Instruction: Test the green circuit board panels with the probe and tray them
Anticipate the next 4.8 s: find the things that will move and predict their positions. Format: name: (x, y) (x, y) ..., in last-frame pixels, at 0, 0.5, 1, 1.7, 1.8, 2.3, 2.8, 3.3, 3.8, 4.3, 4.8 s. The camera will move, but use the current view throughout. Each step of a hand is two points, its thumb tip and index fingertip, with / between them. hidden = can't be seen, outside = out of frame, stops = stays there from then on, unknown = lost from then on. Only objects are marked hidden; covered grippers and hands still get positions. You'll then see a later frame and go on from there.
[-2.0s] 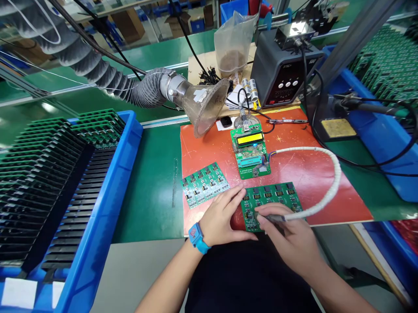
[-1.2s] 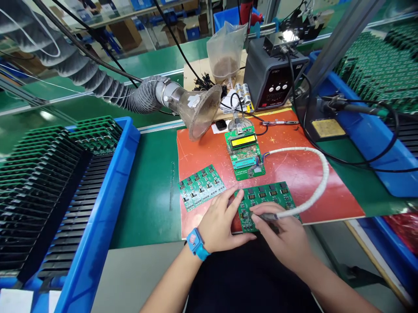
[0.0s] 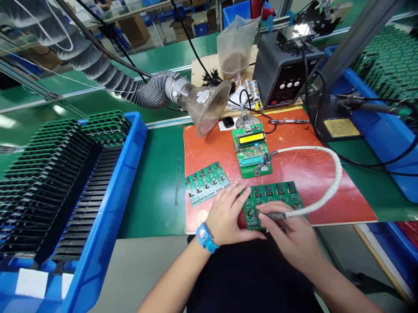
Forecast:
test probe with white wrapped cable: (277, 216) (276, 215) (276, 215) (276, 215) (276, 215) (284, 216) (334, 207) (322, 208) stops
left hand: (267, 243)/(253, 189) (265, 242)/(251, 205) (264, 240)/(247, 213) (263, 239)/(252, 187) (262, 237)/(252, 187) (264, 238)/(253, 187) (197, 204)/(189, 179) (255, 238)/(258, 210) (256, 236)/(254, 207) (256, 237)/(250, 213) (257, 241)/(250, 213)
right hand: (264, 214)/(261, 213) (263, 215)/(261, 214) (263, 215)/(260, 213) (264, 214)/(261, 214) (264, 214)/(261, 214) (268, 215)/(267, 212) (314, 205)/(314, 199) (306, 207)/(302, 201) stops

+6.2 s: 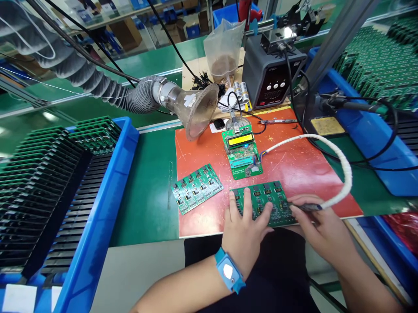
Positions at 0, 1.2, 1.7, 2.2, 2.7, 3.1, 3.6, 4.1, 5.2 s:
test probe with white wrapped cable: (310, 207) (310, 206) (301, 209) (301, 209) (297, 206) stops
left hand: (270, 229)/(271, 202) (252, 234)/(248, 201) (252, 234)/(248, 201) (253, 235)/(248, 201) (253, 234)/(248, 201) (253, 235)/(247, 201) (253, 234)/(251, 208) (253, 235)/(247, 207) (254, 238)/(246, 199)
right hand: (293, 207)/(292, 204) (295, 206)/(293, 201) (286, 209)/(283, 204) (286, 209)/(284, 204) (281, 206)/(280, 203) stops

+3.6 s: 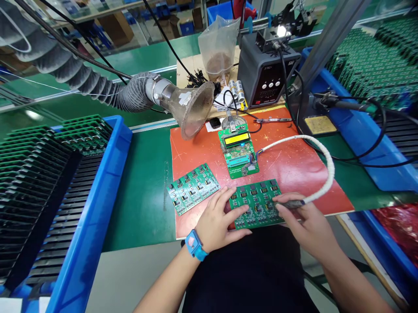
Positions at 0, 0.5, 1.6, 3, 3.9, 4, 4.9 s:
test probe with white wrapped cable: (294, 203) (293, 203) (294, 204) (283, 208) stops
left hand: (250, 233)/(248, 207) (250, 234)/(244, 206) (251, 236)/(243, 198) stops
right hand: (279, 205)/(278, 201) (277, 205)/(277, 202) (278, 205)/(278, 202) (270, 209)/(268, 205) stops

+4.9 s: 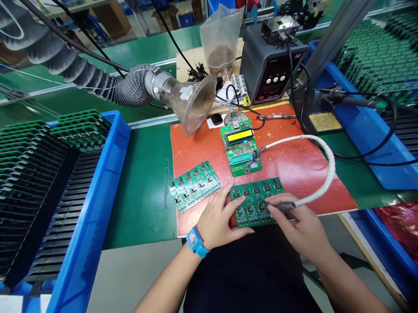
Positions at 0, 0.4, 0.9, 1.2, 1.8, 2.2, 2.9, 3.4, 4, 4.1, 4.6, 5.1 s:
test probe with white wrapped cable: (285, 206) (285, 206) (285, 205) (285, 205) (286, 205) (276, 208) stops
left hand: (253, 234)/(245, 197) (254, 234)/(245, 197) (253, 234)/(239, 210) (254, 234)/(239, 210) (254, 234)/(239, 208) (254, 234)/(239, 207) (253, 233)/(239, 207) (254, 234)/(239, 207) (254, 235)/(240, 209) (254, 234)/(238, 210) stops
right hand: (272, 207)/(270, 204) (272, 207)/(269, 204) (272, 207)/(269, 203) (272, 206)/(270, 203) (272, 206)/(270, 203) (264, 207)/(263, 205) (261, 207)/(258, 205) stops

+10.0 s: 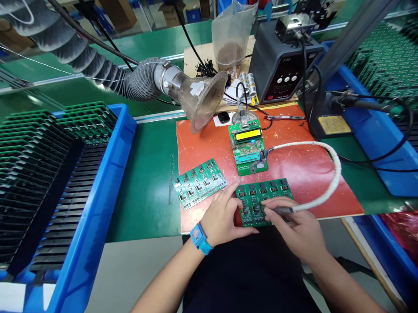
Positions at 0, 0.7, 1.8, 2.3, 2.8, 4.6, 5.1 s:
test probe with white wrapped cable: (282, 210) (283, 210) (272, 212) (265, 211) (267, 211) hidden hidden
right hand: (269, 208)/(267, 209) (268, 209)/(266, 208) (259, 211)/(257, 209) (255, 209)/(252, 209) (255, 210)/(253, 209) unknown

